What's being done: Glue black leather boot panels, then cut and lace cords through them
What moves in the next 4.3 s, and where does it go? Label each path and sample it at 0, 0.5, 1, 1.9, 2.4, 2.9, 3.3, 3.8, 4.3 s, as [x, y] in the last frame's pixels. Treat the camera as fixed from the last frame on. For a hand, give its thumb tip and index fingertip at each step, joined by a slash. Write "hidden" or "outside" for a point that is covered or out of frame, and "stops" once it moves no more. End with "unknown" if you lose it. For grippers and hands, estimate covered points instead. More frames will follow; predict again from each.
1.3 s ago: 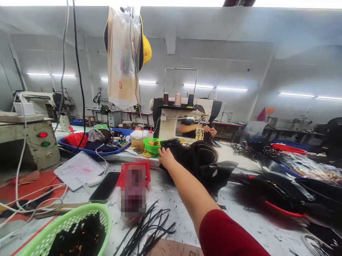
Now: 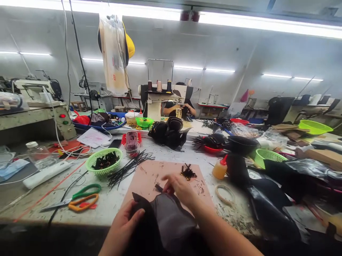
black leather boot panel: [165, 224] [165, 229] [160, 223] [165, 197] [165, 197] [164, 197] [165, 198] [168, 191] [168, 188]
left hand: [144, 207]/[145, 204] [145, 201]/[147, 199] [162, 194]/[159, 195] [163, 197]/[157, 197] [164, 197]/[164, 200] [166, 194]/[157, 206] [166, 194]/[164, 200] [167, 191]/[167, 197] [169, 190]/[170, 194]
right hand: [166, 174]/[162, 186] [166, 198]/[170, 197] [165, 204]/[169, 200] [172, 197]/[172, 194] [170, 205]/[171, 192] [168, 205]/[169, 193] [168, 205]/[170, 194] [193, 163]/[193, 162] [191, 162]/[191, 163]

